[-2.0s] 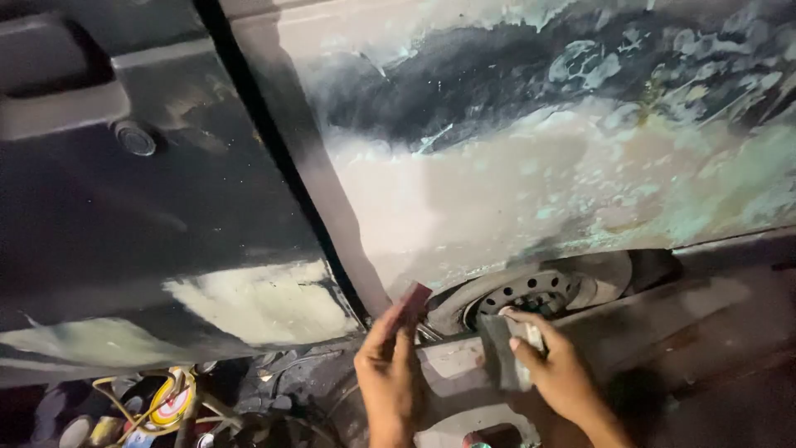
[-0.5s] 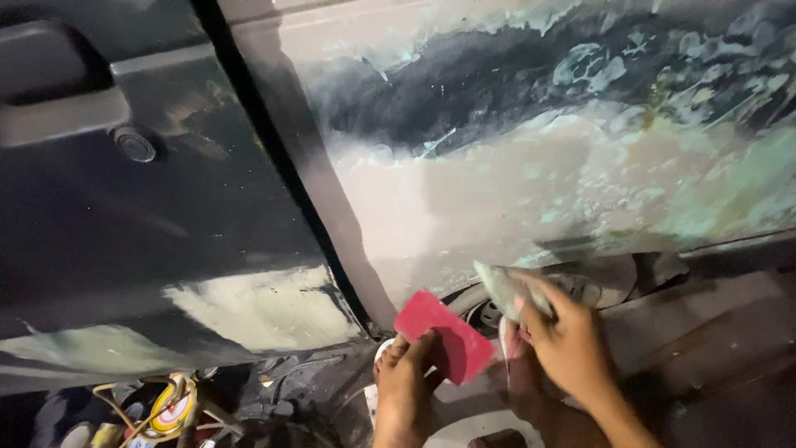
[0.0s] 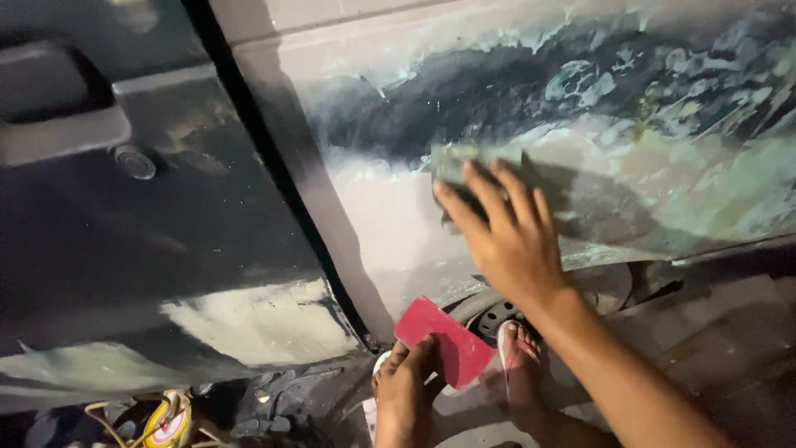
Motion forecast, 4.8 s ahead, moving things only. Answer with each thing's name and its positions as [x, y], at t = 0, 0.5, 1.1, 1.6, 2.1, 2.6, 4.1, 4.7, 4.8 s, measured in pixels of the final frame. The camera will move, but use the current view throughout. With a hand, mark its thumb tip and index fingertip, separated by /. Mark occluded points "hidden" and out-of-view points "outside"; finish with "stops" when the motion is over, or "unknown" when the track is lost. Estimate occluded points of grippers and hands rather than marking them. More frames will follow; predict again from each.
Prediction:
red plastic spreader: [444, 342] [431, 342] [433, 343] [433, 343] [438, 344] [436, 348] [455, 375] [447, 360] [435, 348]
putty-stained metal scraper: [473, 178] [476, 268] [455, 173] [440, 268] [460, 120] [465, 261] [525, 335] [493, 344] [513, 341]
left hand: [430, 341]/[434, 336] [418, 340]/[418, 337] [420, 340]/[421, 334] [418, 343]/[425, 332] [423, 343]/[430, 333] [423, 347]/[424, 341] [449, 371]/[448, 356] [431, 354]/[419, 355] [420, 346]/[422, 344]
right hand: [470, 216]/[440, 188] [504, 292]/[454, 270] [466, 217]/[417, 186] [453, 287]/[413, 270] [490, 139]/[424, 116] [492, 283]/[436, 267] [554, 323]/[550, 319] [527, 358]/[497, 341] [535, 353]/[515, 349]

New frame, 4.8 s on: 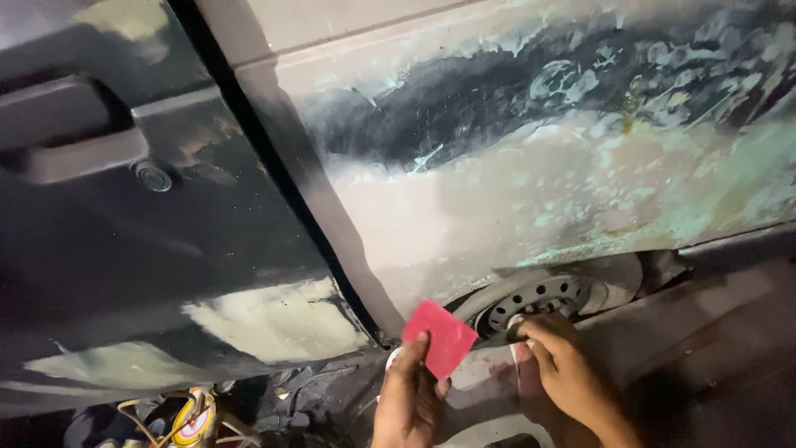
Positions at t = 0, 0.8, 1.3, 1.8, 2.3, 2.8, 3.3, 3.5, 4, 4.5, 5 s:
red plastic spreader: [439, 337] [489, 346] [470, 371] [454, 356] [480, 341] [467, 373] [438, 350] [428, 334] [449, 355] [464, 365] [437, 349]
putty-stained metal scraper: [516, 330] [538, 357] [527, 307] [482, 335] [523, 342] [532, 323] [496, 346] [500, 353] [544, 340] [493, 345] [525, 334]
left hand: [424, 336]/[426, 335] [448, 377]/[500, 354] [457, 356]/[459, 344] [433, 347]/[443, 346] [458, 373]/[488, 345] [457, 364]/[452, 339] [418, 342]/[425, 332] [429, 345]/[429, 321] [458, 366]/[476, 351] [439, 346]/[444, 347] [430, 355]/[435, 338]
right hand: [538, 341]/[518, 338] [545, 334]/[518, 325] [546, 325]/[553, 304] [516, 347]/[493, 341] [546, 342]/[526, 338] [553, 315]/[565, 302] [500, 355]/[519, 373] [509, 349]/[501, 328] [555, 327]/[525, 318] [533, 373]/[502, 354] [541, 335]/[531, 333]

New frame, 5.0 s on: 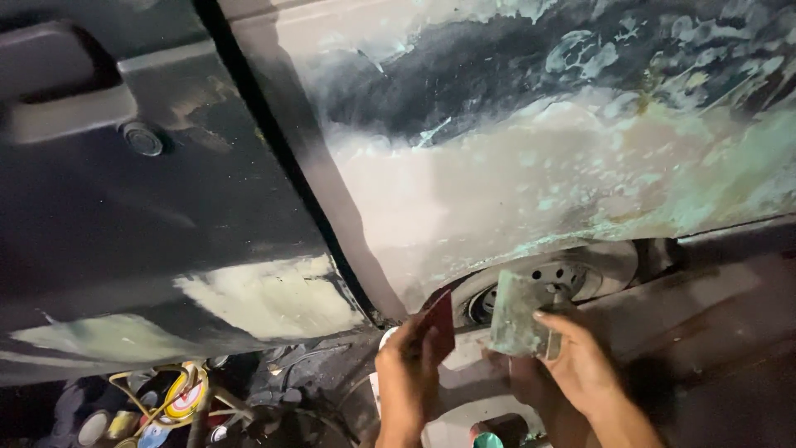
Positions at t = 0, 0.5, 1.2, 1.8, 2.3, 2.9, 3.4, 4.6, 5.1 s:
red plastic spreader: [437, 329] [492, 335] [458, 333] [456, 318] [450, 336] [459, 344] [455, 337] [476, 345] [480, 345]
putty-stained metal scraper: [524, 316] [535, 348] [511, 311] [511, 345] [515, 331] [518, 311] [497, 318] [510, 341] [515, 341]
left hand: [429, 334]/[435, 317] [456, 364]/[492, 350] [445, 334]/[443, 336] [440, 332]/[452, 320] [447, 341]/[444, 337] [454, 343]/[449, 346] [428, 326]/[424, 339] [461, 337]/[465, 321] [470, 341]/[470, 334]
right hand: [541, 317]/[530, 315] [532, 321]/[523, 316] [519, 325]/[519, 317] [518, 331]/[506, 327] [525, 324]/[522, 324] [524, 314]/[532, 294] [514, 334]/[501, 328] [515, 322]/[516, 313] [519, 321]/[521, 305]

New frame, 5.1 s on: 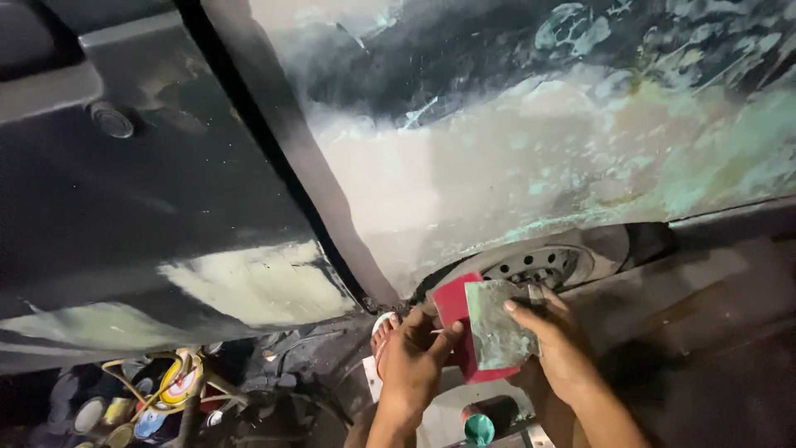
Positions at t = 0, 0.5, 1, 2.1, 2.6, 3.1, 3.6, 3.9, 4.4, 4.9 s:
red plastic spreader: [468, 327] [466, 326] [470, 331] [480, 311] [476, 310] [482, 316] [481, 323] [483, 323] [479, 324] [487, 326]
putty-stained metal scraper: [502, 324] [502, 323] [503, 326] [506, 308] [502, 305] [511, 312] [510, 318] [510, 316] [508, 319] [514, 322]
left hand: [458, 324]/[458, 317] [456, 321]/[456, 314] [466, 327]/[459, 317] [390, 314]/[383, 314] [389, 316]/[383, 315] [390, 318]/[379, 317] [392, 332]/[384, 317] [390, 334]/[383, 316] [387, 324]/[379, 320] [389, 320]/[380, 319]
right hand: [507, 304]/[509, 289] [506, 303]/[509, 283] [507, 317]/[509, 305] [526, 348]/[509, 294] [507, 333]/[505, 289] [520, 328]/[512, 296] [514, 305]/[513, 304] [507, 357]/[516, 297] [523, 330]/[507, 303] [547, 349]/[525, 308]

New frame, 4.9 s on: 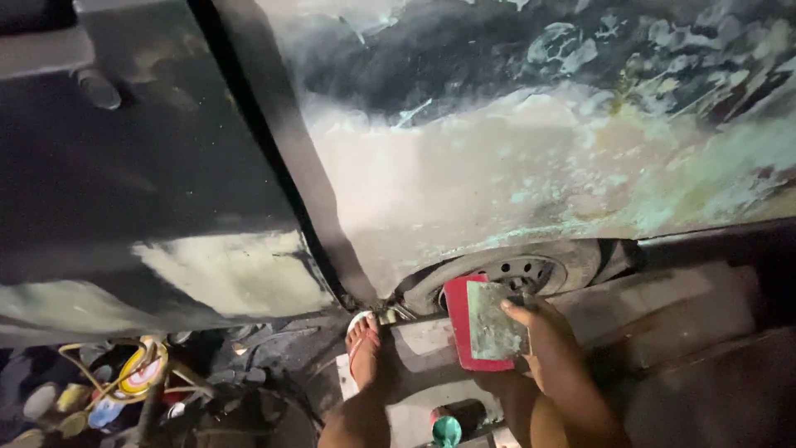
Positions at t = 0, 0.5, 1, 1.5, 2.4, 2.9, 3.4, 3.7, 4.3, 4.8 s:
red plastic spreader: [471, 322] [466, 317] [470, 315] [458, 325] [449, 325] [456, 324] [455, 321] [449, 328] [405, 324] [395, 303]
putty-stained metal scraper: [498, 320] [493, 312] [496, 313] [485, 322] [476, 324] [481, 321] [480, 320] [477, 326] [482, 321] [466, 318]
left hand: [371, 317]/[363, 316] [373, 326]/[365, 311] [373, 328]/[365, 309] [372, 321]/[363, 315] [369, 332]/[362, 318] [373, 321]/[366, 317] [392, 310]/[382, 294] [444, 325]/[425, 297] [392, 321]/[398, 324] [396, 310]/[387, 312]
right hand: [528, 346]/[509, 307] [508, 341]/[497, 297] [501, 298]/[502, 284] [491, 302]/[488, 307] [488, 312]/[485, 317] [489, 304]/[495, 304] [473, 308]/[483, 312] [481, 309]/[490, 294] [486, 309]/[507, 298] [469, 312]/[478, 311]

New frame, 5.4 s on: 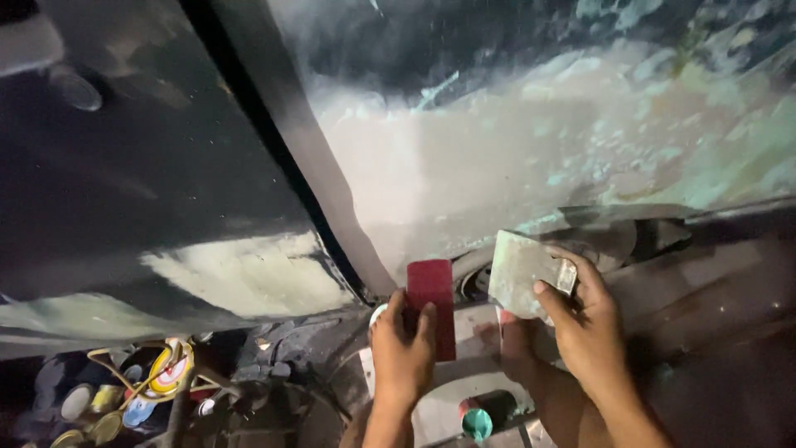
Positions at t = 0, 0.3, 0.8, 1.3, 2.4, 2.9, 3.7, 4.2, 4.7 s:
red plastic spreader: [430, 310] [442, 306] [396, 293] [396, 306] [331, 337] [382, 392] [202, 447] outside outside
putty-stained metal scraper: [530, 276] [512, 140] [472, 238] [555, 180] [535, 271] [609, 360] hidden hidden outside
left hand: [429, 308]/[420, 319] [437, 300]/[436, 300] [393, 292]/[390, 297] [397, 308]/[397, 300] [342, 349]/[313, 301] [377, 397]/[375, 361] outside/[193, 444] outside/[204, 389] outside
right hand: [540, 287]/[547, 254] [546, 175]/[520, 142] [483, 274]/[450, 236] [559, 208]/[559, 169] [543, 282]/[533, 252] [622, 366]/[625, 347] [545, 378]/[581, 339] unknown

